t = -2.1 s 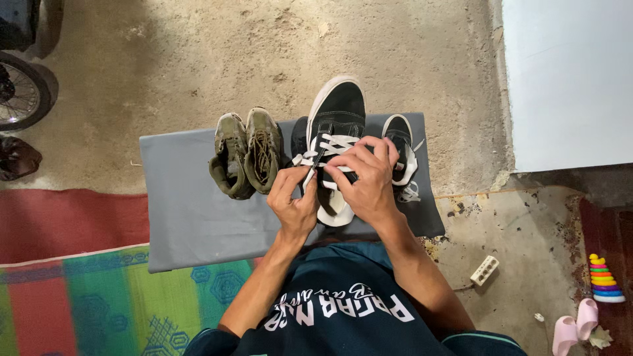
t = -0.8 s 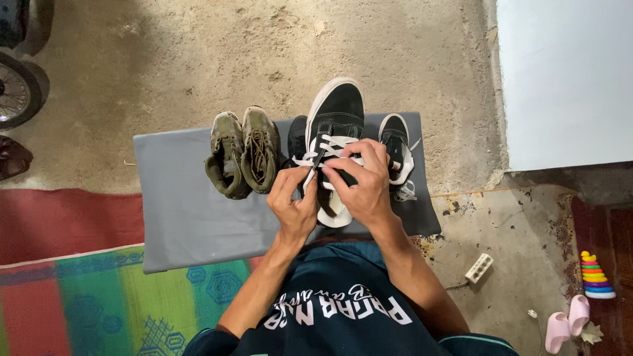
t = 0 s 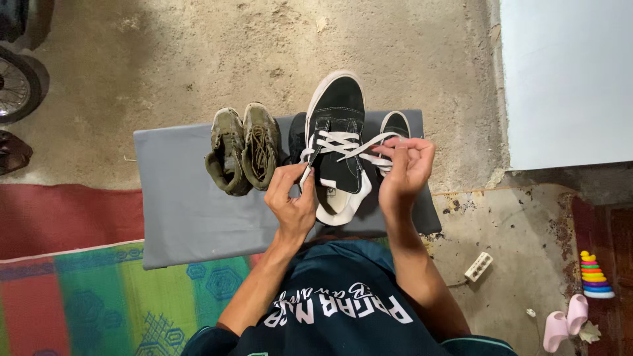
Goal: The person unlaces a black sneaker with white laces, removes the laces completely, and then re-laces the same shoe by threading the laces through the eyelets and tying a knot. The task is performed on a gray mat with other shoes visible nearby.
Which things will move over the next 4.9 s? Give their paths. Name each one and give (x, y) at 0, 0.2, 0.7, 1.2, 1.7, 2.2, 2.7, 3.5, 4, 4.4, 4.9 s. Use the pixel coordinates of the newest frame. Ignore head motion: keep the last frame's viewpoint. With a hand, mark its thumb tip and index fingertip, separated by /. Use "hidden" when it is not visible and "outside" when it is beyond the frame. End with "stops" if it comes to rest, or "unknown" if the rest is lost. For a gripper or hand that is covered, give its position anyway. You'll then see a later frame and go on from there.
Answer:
white shoelace: (348, 146) (347, 144) (335, 139) (339, 141) (339, 145) stops
left hand: (309, 170)/(305, 164) (307, 170)/(304, 165) (307, 168)/(305, 166) (332, 170)/(321, 146) (334, 159)/(330, 151) (317, 157)/(317, 154) (332, 161)/(326, 158) (345, 168)/(337, 157) (337, 167)/(334, 163) (346, 173)/(334, 157) (330, 163)/(330, 164)
right hand: (402, 143)/(404, 141) (404, 147)/(410, 143) (351, 168)/(370, 169) (367, 156)/(368, 152) (362, 160)/(364, 156) (366, 158)/(365, 155) (364, 159)/(364, 156) (371, 159)/(371, 155) stops

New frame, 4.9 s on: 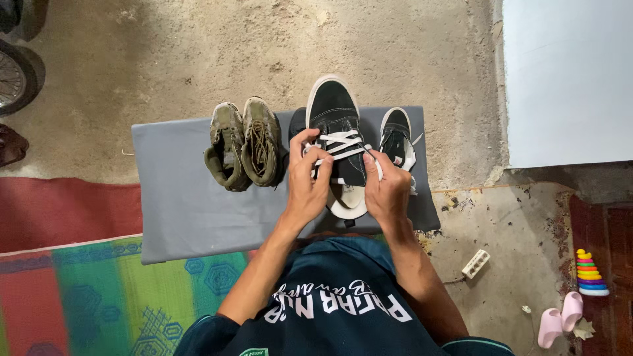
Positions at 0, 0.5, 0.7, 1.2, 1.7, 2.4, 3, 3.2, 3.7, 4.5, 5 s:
black sneaker with white sole: (339, 145) (332, 152) (332, 152) (333, 149) (332, 151) (333, 153) (338, 149) (335, 148) (331, 152) (327, 152) (333, 150)
white shoelace: (340, 144) (335, 147) (334, 147) (336, 146) (335, 147) (335, 149) (337, 148) (336, 145) (333, 148) (332, 148) (317, 152)
left hand: (329, 159)/(328, 161) (344, 166)/(335, 159) (343, 166)/(336, 159) (323, 160)/(315, 160) (330, 162)/(326, 160) (344, 167)/(334, 159) (317, 161)/(315, 164) (321, 163)/(317, 161) (342, 167)/(339, 151) (338, 163)/(334, 158) (259, 159)/(252, 156)
right hand: (367, 155)/(368, 151) (358, 160)/(358, 156) (358, 159)/(359, 156) (361, 157)/(362, 152) (359, 159)/(361, 154) (359, 159)/(361, 155) (367, 156)/(368, 153) (364, 155)/(366, 151) (357, 160)/(358, 156) (355, 162)/(356, 155) (366, 159)/(365, 154)

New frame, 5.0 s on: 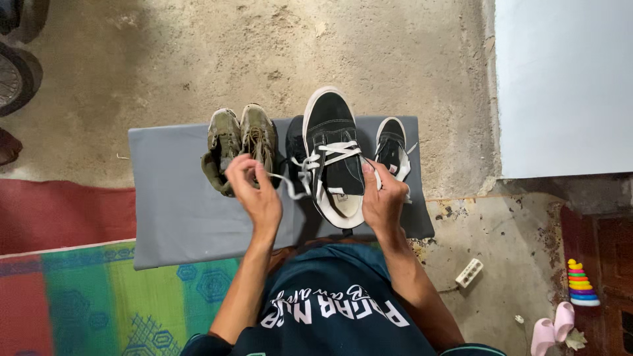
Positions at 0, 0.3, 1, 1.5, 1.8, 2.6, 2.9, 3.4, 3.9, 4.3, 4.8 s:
black sneaker with white sole: (334, 156) (335, 155) (324, 160) (325, 164) (323, 168) (327, 168) (326, 166) (323, 166) (325, 166) stops
white shoelace: (318, 158) (335, 150) (323, 155) (316, 159) (326, 162) (326, 161) (322, 159) (326, 161) (323, 163) (330, 162) (320, 163)
left hand: (261, 164)/(254, 161) (319, 184)/(299, 186) (297, 176)/(295, 172) (301, 183)/(300, 178) (297, 182)/(297, 182) (301, 183)/(300, 180) (300, 182)/(299, 180) (299, 182)/(298, 180) (303, 183)/(301, 180) (300, 182)/(299, 181) (306, 184)/(304, 182)
right hand: (367, 165)/(366, 160) (366, 165)/(367, 160) (338, 173)/(348, 161) (315, 176)/(318, 170) (347, 162)/(351, 165) (352, 157)/(354, 159) (317, 184)/(320, 162) (345, 159)/(349, 157) (317, 174)/(321, 164) (356, 157)/(360, 156) (320, 176)/(324, 168)

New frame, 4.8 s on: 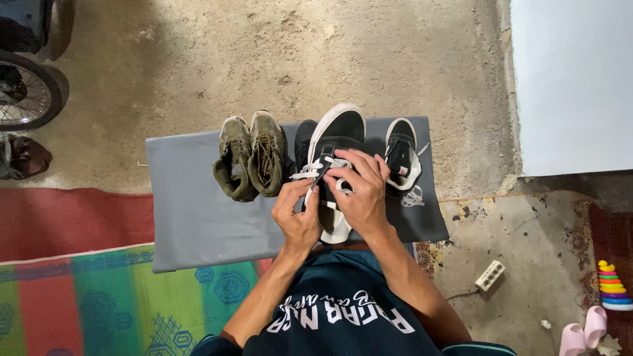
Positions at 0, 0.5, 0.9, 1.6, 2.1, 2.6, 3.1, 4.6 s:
black sneaker with white sole: (335, 171) (334, 171) (335, 170) (327, 165) (324, 163) (334, 163) (332, 168) (334, 171)
white shoelace: (326, 167) (335, 166) (334, 165) (337, 160) (326, 155) (339, 156) (340, 160) (337, 165)
left hand: (314, 188)/(312, 186) (311, 187)/(309, 184) (313, 188)/(310, 185) (300, 183)/(300, 183) (300, 180)/(300, 180) (330, 179)/(328, 157) (331, 169)/(328, 158) (319, 178)/(320, 179)
right hand: (327, 180)/(331, 172) (348, 173)/(355, 163) (327, 178)/(329, 170) (380, 155)/(393, 139) (341, 175)/(350, 164) (363, 169)/(362, 163) (357, 173)/(357, 167) (363, 170)/(362, 167)

